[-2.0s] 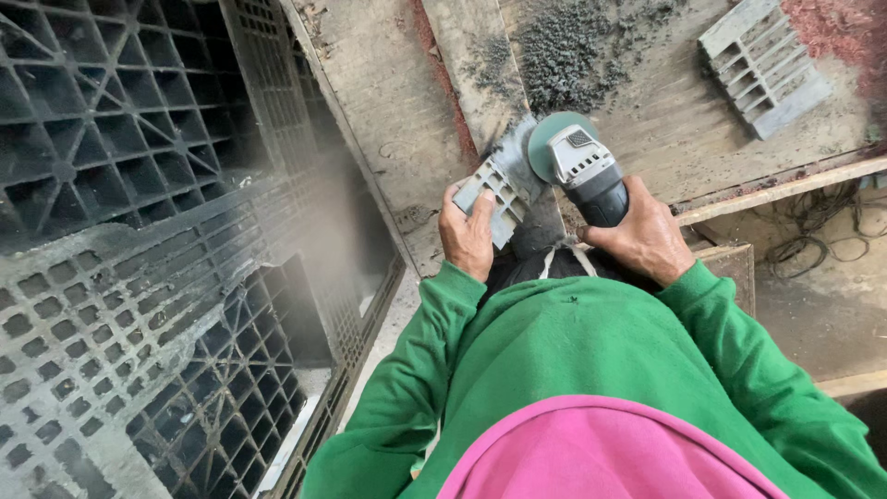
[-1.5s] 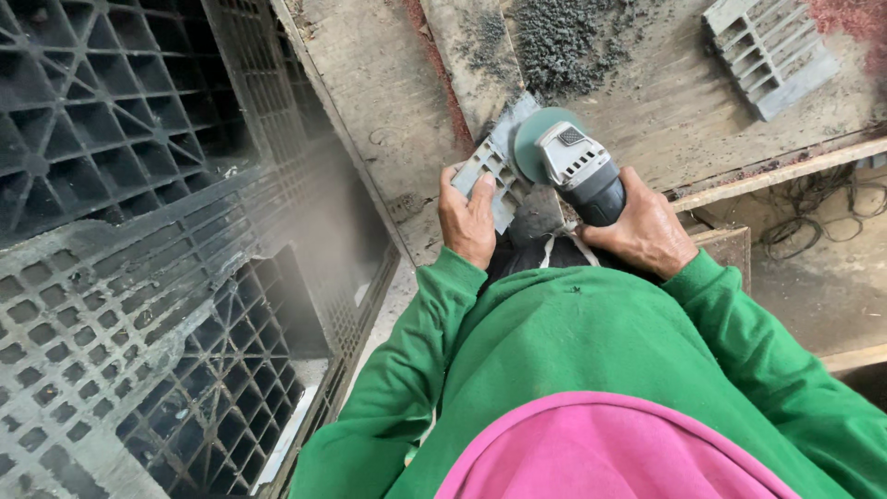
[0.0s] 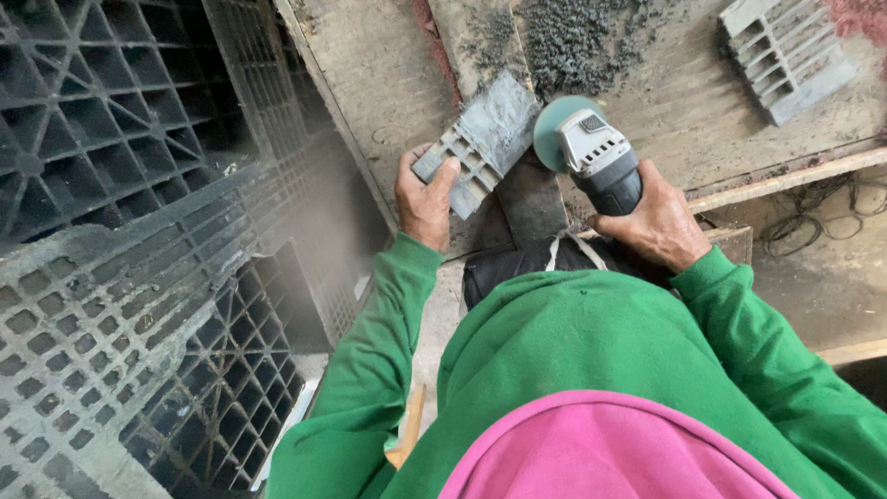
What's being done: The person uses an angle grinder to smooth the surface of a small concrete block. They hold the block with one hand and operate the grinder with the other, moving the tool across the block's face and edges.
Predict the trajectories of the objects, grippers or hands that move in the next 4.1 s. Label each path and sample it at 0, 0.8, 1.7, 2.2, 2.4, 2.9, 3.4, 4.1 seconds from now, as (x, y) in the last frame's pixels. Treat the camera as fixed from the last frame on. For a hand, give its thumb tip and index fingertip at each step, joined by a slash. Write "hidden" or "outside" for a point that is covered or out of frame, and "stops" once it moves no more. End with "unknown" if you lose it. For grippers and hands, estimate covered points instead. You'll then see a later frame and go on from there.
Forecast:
angle grinder with teal disc: (601, 166) (596, 157) (584, 172) (583, 171) (600, 152) (590, 146) (598, 147) (604, 145)
gray block with partly gridded face: (480, 143) (484, 140) (494, 142) (499, 141) (501, 137) (510, 160) (512, 163) (512, 155)
left hand: (452, 164)/(435, 149) (477, 165)/(469, 155) (486, 170)/(476, 163) (496, 167)/(484, 163) (492, 171)/(482, 165) (509, 178)/(492, 179) (512, 180)/(494, 180) (513, 171)/(494, 173)
right hand: (597, 221)/(625, 178) (591, 210)/(621, 169) (583, 226)/(614, 180) (591, 222)/(622, 172) (590, 212)/(628, 175) (591, 196)/(625, 151) (591, 203)/(631, 162) (595, 201)/(633, 157)

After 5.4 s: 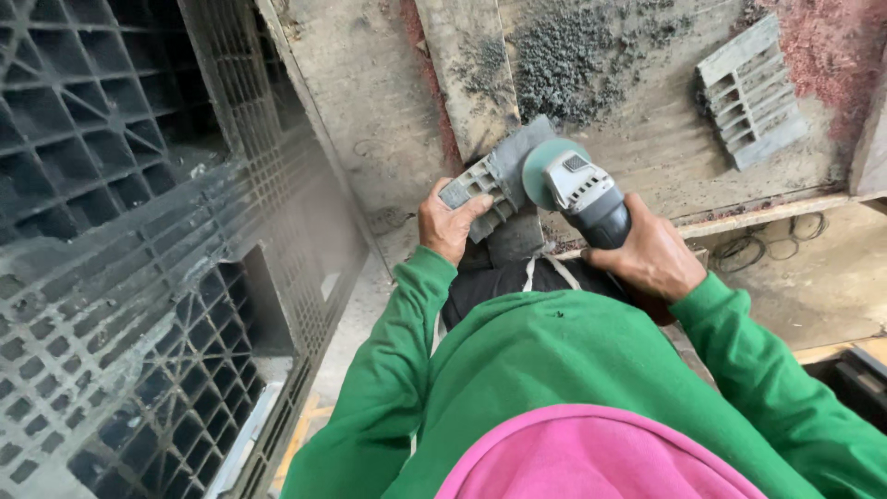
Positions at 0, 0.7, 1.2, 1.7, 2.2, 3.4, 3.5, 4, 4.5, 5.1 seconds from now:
angle grinder with teal disc: (590, 201) (594, 173) (596, 183) (618, 179) (624, 167) (611, 187) (599, 169) (597, 170) (619, 173) (617, 165)
gray block with partly gridded face: (502, 176) (499, 186) (508, 195) (514, 183) stops
left hand: (488, 200)/(473, 193) (495, 205)/(481, 198) (502, 218)/(488, 209) (508, 211)/(487, 201) (508, 212)/(489, 201) (507, 210)/(488, 199) (509, 210)/(485, 199) (508, 207)/(486, 197) (499, 208)/(480, 197) (500, 209)/(477, 195)
right hand: (588, 256)/(617, 213) (601, 229)/(628, 179) (615, 234)/(632, 183) (634, 235)/(647, 170) (636, 222)/(651, 159) (634, 234)/(640, 174) (627, 225)/(642, 164) (624, 225)/(635, 161) (638, 223)/(650, 163) (640, 222)/(657, 167)

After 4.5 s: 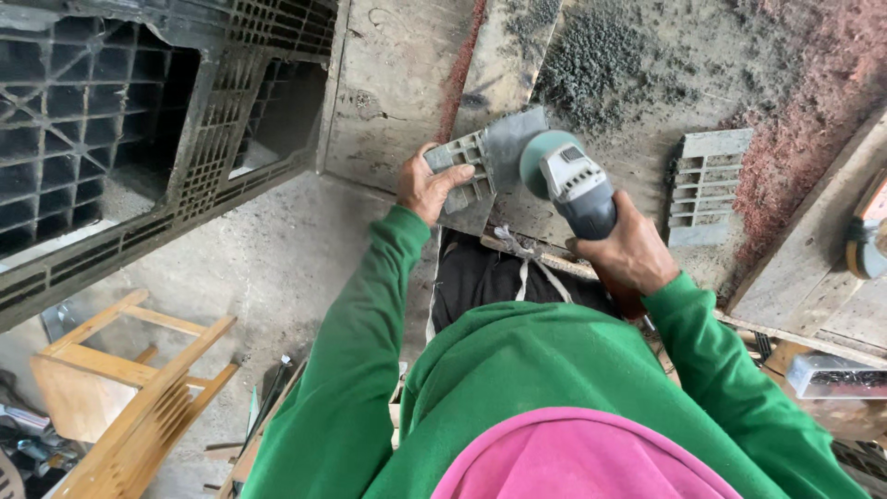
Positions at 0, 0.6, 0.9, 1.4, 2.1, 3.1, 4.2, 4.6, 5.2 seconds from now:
angle grinder with teal disc: (582, 193) (583, 186) (584, 190) (579, 200) (584, 222) (556, 214) (569, 206) (577, 200) (577, 220)
left hand: (469, 167)/(455, 150) (468, 169)/(452, 149) (465, 169)/(447, 152) (463, 161)/(447, 146) (453, 165)/(437, 140) (461, 173)/(451, 142) (468, 181)/(458, 150) (469, 182)/(458, 150) (465, 184)/(451, 155)
right hand: (576, 240)/(606, 199) (576, 240)/(609, 206) (576, 244)/(604, 201) (571, 248)/(599, 212) (562, 266)/(593, 246) (539, 259)/(572, 232) (550, 248)/(592, 222) (554, 248)/(595, 225) (558, 266)/(592, 243)

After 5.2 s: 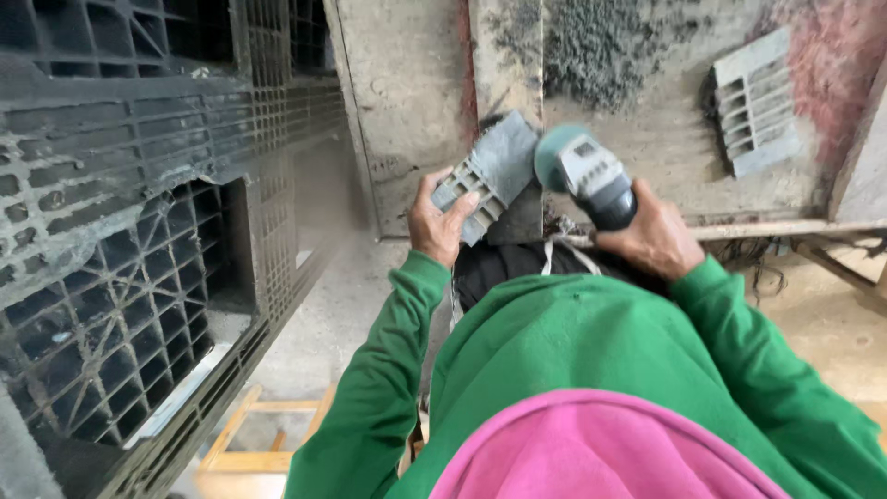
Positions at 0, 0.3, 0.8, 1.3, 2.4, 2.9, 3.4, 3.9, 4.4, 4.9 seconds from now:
angle grinder with teal disc: (600, 184) (611, 191) (581, 178) (587, 181) (618, 156) (660, 181) (694, 193) (684, 216) (686, 229) (632, 206)
gray block with partly gridded face: (488, 175) (488, 168) (486, 169) (484, 170) (500, 176) (529, 171) (498, 165) (494, 142) (510, 152) (507, 169)
left hand: (474, 197)/(453, 175) (469, 193)/(447, 169) (471, 189)/(448, 161) (471, 187)/(449, 161) (487, 198)/(466, 177) (498, 199)/(495, 195) (473, 184)/(446, 158) (477, 209)/(440, 124) (502, 205)/(485, 142) (478, 191)/(468, 174)
right hand: (597, 238)/(626, 201) (601, 245)/(632, 205) (587, 230)/(600, 180) (583, 235)/(606, 175) (614, 213)/(632, 151) (648, 240)/(672, 182) (670, 225)/(683, 196) (658, 241)/(672, 215) (654, 253)/(674, 228) (609, 248)/(635, 215)

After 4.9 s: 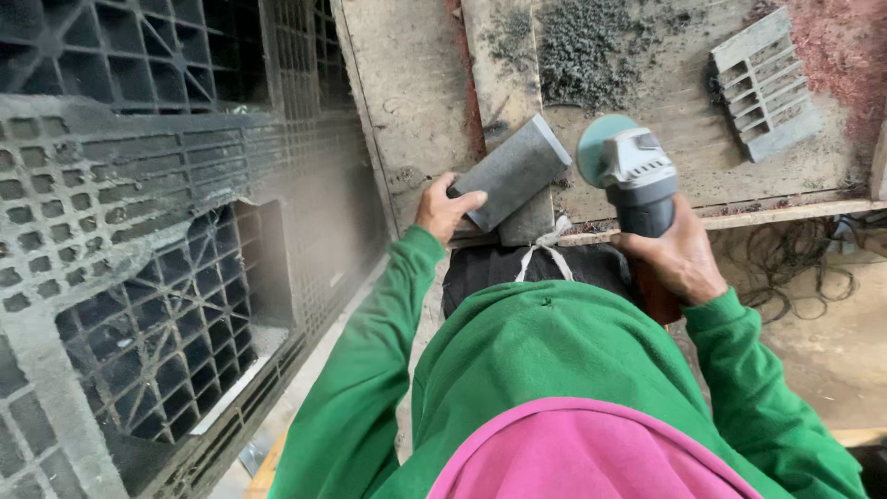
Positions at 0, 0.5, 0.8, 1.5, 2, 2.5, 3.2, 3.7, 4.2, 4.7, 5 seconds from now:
angle grinder with teal disc: (642, 195) (597, 171) (600, 179) (582, 175) (576, 156) (588, 132) (589, 136) (592, 188) (582, 184) (586, 194) (589, 176)
gray block with partly gridded face: (511, 171) (503, 171) (499, 168) (498, 168) (503, 174) (510, 162) (506, 157) (508, 156) (502, 153) (502, 160) (496, 160)
left hand: (483, 195)/(475, 179) (487, 195)/(477, 176) (482, 193)/(473, 172) (477, 195)/(466, 172) (485, 198)/(471, 176) (486, 195)/(475, 170) (483, 194)/(474, 169) (484, 193)/(468, 157) (479, 198)/(464, 175) (478, 191)/(468, 182) (476, 191)/(469, 180)
right hand: (619, 241)/(647, 205) (593, 220)/(619, 177) (596, 229)/(624, 183) (587, 221)/(607, 176) (584, 209)/(608, 160) (593, 189)/(627, 142) (590, 195)/(621, 149) (599, 236)/(627, 194) (577, 239)/(604, 197) (577, 243)/(600, 191) (586, 226)/(610, 178)

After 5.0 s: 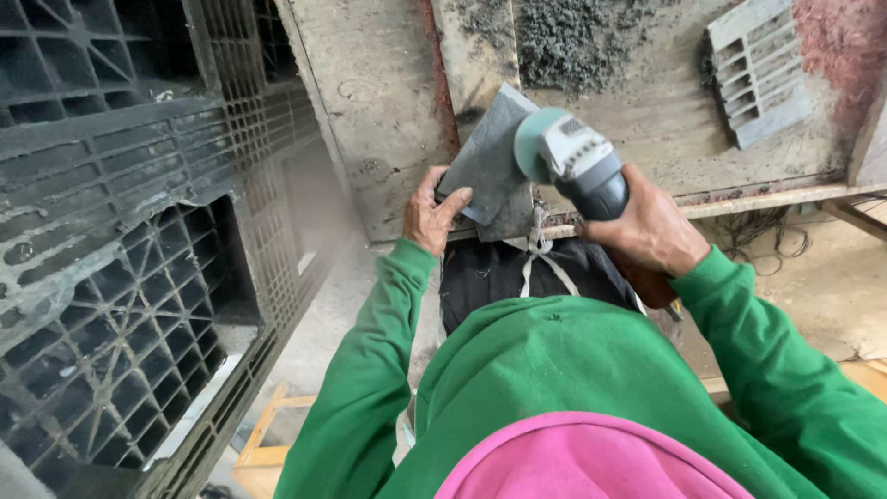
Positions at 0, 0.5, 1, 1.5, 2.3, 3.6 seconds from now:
angle grinder with teal disc: (589, 176) (587, 162) (586, 145) (599, 129) (595, 124) (699, 192)
gray block with partly gridded face: (489, 155) (485, 153) (485, 156) (490, 156) (488, 158) (521, 182)
left hand: (468, 189)/(459, 176) (468, 189)/(459, 167) (468, 190)/(455, 167) (472, 189)/(460, 164) (466, 177)/(457, 155) (487, 226)/(483, 213)
right hand: (586, 230)/(609, 177) (593, 216)/(614, 157) (594, 203)/(611, 151) (608, 191)/(631, 131) (603, 183)/(622, 120) (676, 237)/(697, 203)

